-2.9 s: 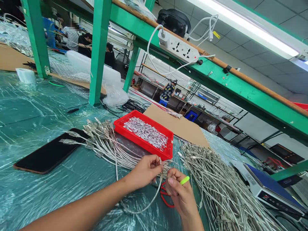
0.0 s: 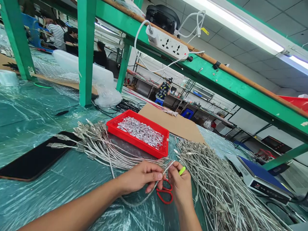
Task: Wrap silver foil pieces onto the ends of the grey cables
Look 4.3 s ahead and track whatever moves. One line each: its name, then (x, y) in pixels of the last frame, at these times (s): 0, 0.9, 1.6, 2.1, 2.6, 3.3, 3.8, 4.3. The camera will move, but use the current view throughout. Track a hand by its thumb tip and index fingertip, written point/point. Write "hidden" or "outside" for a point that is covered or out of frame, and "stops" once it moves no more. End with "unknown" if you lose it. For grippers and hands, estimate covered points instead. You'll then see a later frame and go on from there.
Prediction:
grey cable: (131, 205) (128, 202) (128, 198) (126, 199) (126, 199) (111, 187) (128, 199) (125, 201)
small neon yellow-green tool: (182, 171) (168, 172) (174, 168) (176, 166) (184, 166) (171, 170) stops
left hand: (166, 174)/(165, 183) (160, 175)/(156, 171) (160, 167)/(160, 169) (159, 165)/(156, 166) (160, 167)/(156, 168) (160, 170)/(158, 172) (163, 168)/(159, 169) (161, 161)/(157, 168)
right hand: (169, 164)/(169, 168) (154, 173)/(159, 163) (163, 165)/(163, 169) (169, 163)/(166, 161) (177, 164)/(176, 171) (161, 165)/(160, 169) (161, 165)/(160, 169) (161, 165)/(160, 171)

